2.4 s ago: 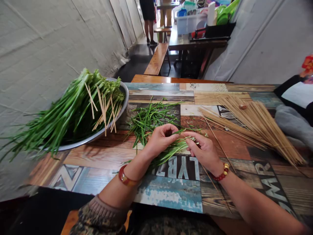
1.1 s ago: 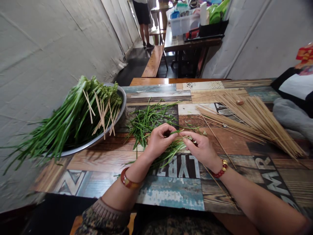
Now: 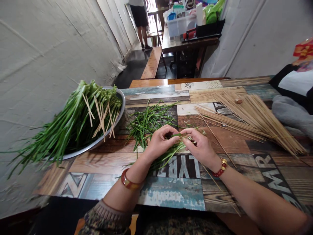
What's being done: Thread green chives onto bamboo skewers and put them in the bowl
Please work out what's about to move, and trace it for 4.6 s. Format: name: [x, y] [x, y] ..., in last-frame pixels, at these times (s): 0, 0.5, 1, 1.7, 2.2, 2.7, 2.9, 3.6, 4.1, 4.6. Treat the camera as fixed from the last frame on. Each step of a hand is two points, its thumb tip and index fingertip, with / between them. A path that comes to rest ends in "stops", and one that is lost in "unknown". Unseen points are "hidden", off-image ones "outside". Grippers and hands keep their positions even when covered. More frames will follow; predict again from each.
bunch of long green chives: [169, 153] [167, 154] [168, 155] [168, 155] [169, 154] [170, 154] [170, 154] [169, 155] [163, 154] [163, 156]
left hand: [179, 137]/[178, 137] [172, 131]/[176, 136] [176, 134]/[177, 137] [174, 132]/[175, 137] [175, 133]/[177, 137] [176, 134]/[178, 137] [177, 135]/[179, 137] [179, 136]/[180, 141] [160, 123]/[163, 123] [168, 146]/[172, 148]

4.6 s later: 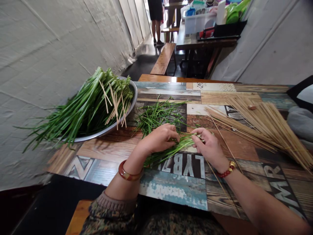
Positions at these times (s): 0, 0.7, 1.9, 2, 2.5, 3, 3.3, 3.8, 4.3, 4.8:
bamboo skewer: [215, 176] [215, 174] [215, 172] [215, 172] [214, 172] [214, 172] [213, 174] [215, 167] [218, 172] [214, 174]
bunch of long green chives: [169, 151] [170, 149] [175, 150] [176, 150] [177, 150] [178, 150] [176, 151] [171, 149] [172, 149] [174, 152]
pale-tipped chive stalk: hidden [180, 128] [187, 131] [187, 131] [187, 131] [189, 133] [190, 134] hidden hidden hidden
left hand: [176, 142]/[179, 144] [181, 130]/[183, 131] [185, 132]/[187, 134] [185, 133]/[187, 134] [185, 133]/[186, 134] [186, 135]/[188, 137] [188, 134]/[190, 134] [183, 130]/[181, 135] [187, 133]/[184, 142] [189, 137]/[184, 148]
right hand: [192, 136]/[192, 134] [192, 137]/[188, 133] [192, 138]/[186, 134] [192, 138]/[186, 134] [193, 137]/[189, 127] [192, 137]/[192, 124] [192, 138]/[190, 127] [191, 138]/[188, 133] [191, 139]/[188, 144] [191, 140]/[191, 147]

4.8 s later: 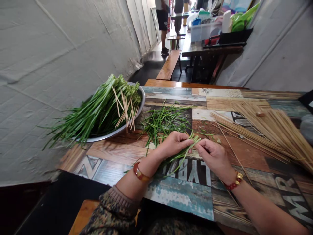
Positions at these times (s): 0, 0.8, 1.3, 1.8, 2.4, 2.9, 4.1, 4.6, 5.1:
bamboo skewer: [221, 181] [225, 180] [243, 188] [225, 180] [223, 178] [222, 177] stops
bunch of long green chives: [180, 156] [176, 157] [181, 165] [177, 168] [178, 164] [177, 164] [177, 166] stops
left hand: [195, 142]/[190, 152] [181, 145]/[180, 142] [145, 132]/[146, 133] [161, 131]/[163, 130] [173, 111]/[174, 107] [192, 104]/[189, 107] [175, 117]/[176, 110] [174, 122]/[176, 121] [193, 101]/[192, 102]
right hand: [197, 145]/[197, 152] [203, 137]/[202, 139] [214, 140]/[210, 140] [196, 143]/[197, 146] stops

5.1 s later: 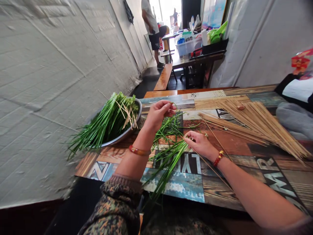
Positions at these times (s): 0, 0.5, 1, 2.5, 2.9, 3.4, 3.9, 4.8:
bunch of long green chives: [170, 161] [170, 161] [171, 160] [171, 156] stops
thin chive leaf: [173, 106] [170, 125] [161, 119] [181, 132] stops
left hand: [172, 104]/[173, 105] [169, 126]/[170, 127] [164, 119]/[162, 122] [178, 133]/[181, 137] [183, 134]/[182, 134] [178, 130]/[179, 134] [180, 131]/[179, 135] [180, 131]/[178, 136]

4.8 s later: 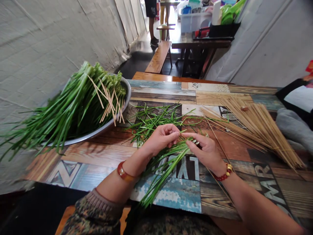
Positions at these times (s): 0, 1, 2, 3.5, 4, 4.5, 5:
bamboo skewer: [208, 170] [208, 175] [205, 180] [208, 178] [207, 178] [206, 179] [206, 175]
bunch of long green chives: [168, 162] [167, 165] [163, 172] [163, 167] [164, 166] [163, 165] [164, 162]
thin chive leaf: [181, 133] [183, 134] [185, 141] hidden hidden hidden hidden
green chive stem: hidden hidden hidden [158, 120] [150, 123] [156, 128] [160, 131]
left hand: [183, 133]/[178, 138] [183, 136]/[178, 140] [185, 143]/[180, 152] [160, 119]/[159, 120] [159, 118]/[155, 118] [163, 123]/[163, 122] [168, 124]/[165, 124]
right hand: [187, 142]/[181, 136] [186, 142]/[182, 137] [185, 144]/[185, 140] [181, 144]/[181, 141] [183, 143]/[183, 142] stops

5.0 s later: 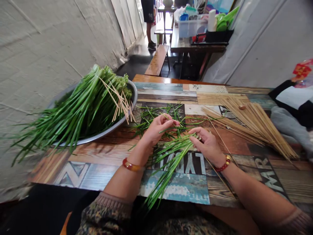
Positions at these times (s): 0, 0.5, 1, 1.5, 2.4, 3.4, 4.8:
bamboo skewer: [214, 168] [213, 172] [219, 176] [220, 174] [222, 173] [214, 167] [220, 175]
green chive stem: [169, 128] [172, 121] hidden hidden hidden hidden hidden
left hand: [176, 121]/[173, 122] [176, 120]/[172, 121] [169, 117]/[168, 119] [170, 126]/[176, 121] [163, 119]/[163, 122] [161, 119]/[163, 109] [174, 127]/[167, 131]
right hand: [190, 138]/[189, 134] [189, 140]/[186, 129] [191, 140]/[187, 137] [197, 138]/[193, 134] [196, 135]/[194, 124] [192, 135]/[190, 135] [193, 134]/[187, 132]

